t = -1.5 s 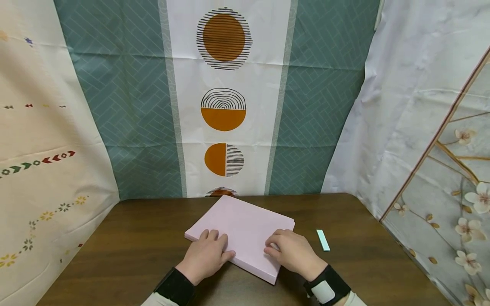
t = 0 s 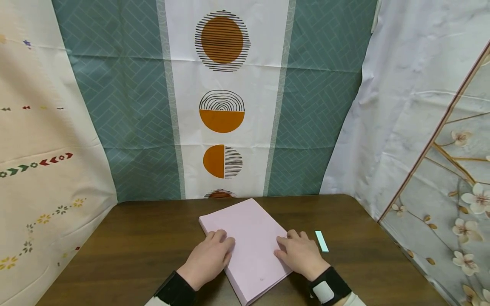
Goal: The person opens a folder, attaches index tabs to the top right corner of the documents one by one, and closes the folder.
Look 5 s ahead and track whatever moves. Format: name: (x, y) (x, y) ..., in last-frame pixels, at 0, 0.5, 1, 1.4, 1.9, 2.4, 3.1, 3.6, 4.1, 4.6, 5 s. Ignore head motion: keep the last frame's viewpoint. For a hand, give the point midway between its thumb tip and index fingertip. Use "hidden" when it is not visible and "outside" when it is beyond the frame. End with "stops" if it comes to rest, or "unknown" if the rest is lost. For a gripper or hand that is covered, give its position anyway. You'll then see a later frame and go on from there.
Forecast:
pink folder: (249, 245) (243, 241) (243, 242) (243, 241) (246, 241) (246, 241) (246, 241) (247, 241) (246, 239) (246, 235) (245, 231)
left hand: (229, 251) (230, 255) (229, 255) (230, 257) (232, 258) (246, 273) (249, 280) (246, 281) (255, 274) (253, 271) (248, 263)
right hand: (274, 249) (268, 258) (266, 261) (268, 255) (270, 255) (269, 254) (273, 254) (274, 256) (272, 248) (279, 222) (278, 228)

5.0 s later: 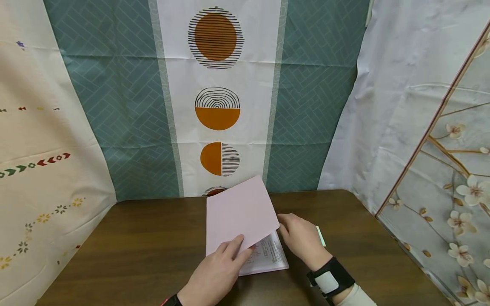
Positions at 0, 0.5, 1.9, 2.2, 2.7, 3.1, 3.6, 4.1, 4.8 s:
pink folder: (241, 227) (237, 226) (213, 227) (212, 226) (206, 228) (204, 226) (204, 229) (202, 235) (198, 241)
left hand: (244, 259) (233, 252) (178, 214) (167, 214) (161, 228) (204, 239) (220, 247) (219, 254) (226, 246)
right hand: (275, 224) (257, 258) stops

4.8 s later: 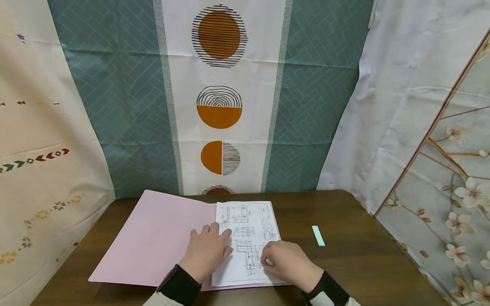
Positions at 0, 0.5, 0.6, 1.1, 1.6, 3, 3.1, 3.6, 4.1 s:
mint green index tab pad: (318, 235) (318, 235) (318, 235) (318, 235) hidden (314, 232) (313, 233) (307, 229) (285, 222)
right hand: (262, 269) (261, 263) (261, 264) (263, 257) (291, 240) (318, 240) (319, 240) (313, 237) (290, 228)

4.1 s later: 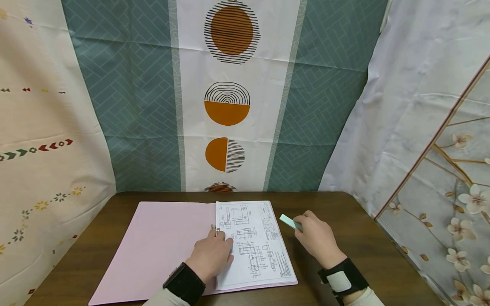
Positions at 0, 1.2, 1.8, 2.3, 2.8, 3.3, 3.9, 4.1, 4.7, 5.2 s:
mint green index tab pad: (290, 222) (259, 225) (254, 229) (251, 230) (251, 230) (250, 230) (252, 231) (253, 231) (254, 232) (255, 235)
left hand: (228, 251) (241, 231) (246, 234) (244, 236) (244, 236) (245, 235) (246, 237) stops
right hand: (295, 228) (263, 229) (257, 233) (255, 234) (255, 233) (256, 232) (257, 228) stops

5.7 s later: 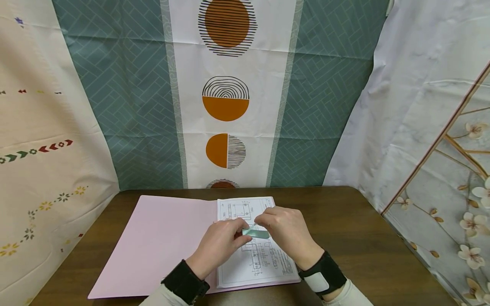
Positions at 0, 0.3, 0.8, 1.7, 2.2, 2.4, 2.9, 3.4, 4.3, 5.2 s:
mint green index tab pad: (256, 234) (255, 236) (253, 243) (258, 286) (253, 275) (252, 281) stops
single mint green index tab: (252, 227) (252, 226) (253, 221) (255, 217) (255, 217) (255, 217) (256, 217) (263, 213) (271, 200) (266, 195)
left hand: (247, 239) (247, 240) (246, 248) (250, 289) (244, 279) (243, 283) (249, 282) (244, 255) (231, 244) (230, 246)
right hand: (258, 224) (257, 224) (261, 220) (261, 218) (262, 217) (262, 217) (262, 218) (268, 215) (276, 200) (270, 193)

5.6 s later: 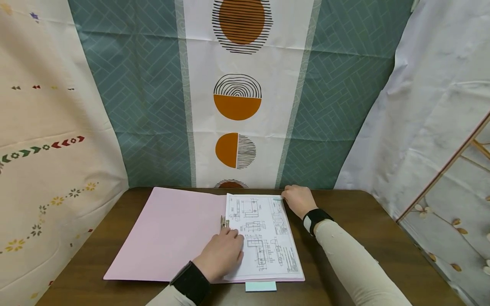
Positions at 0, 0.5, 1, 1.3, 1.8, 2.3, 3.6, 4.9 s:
left hand: (239, 248) (239, 248) (239, 248) (252, 230) (274, 213) (279, 213) (280, 214) (268, 234)

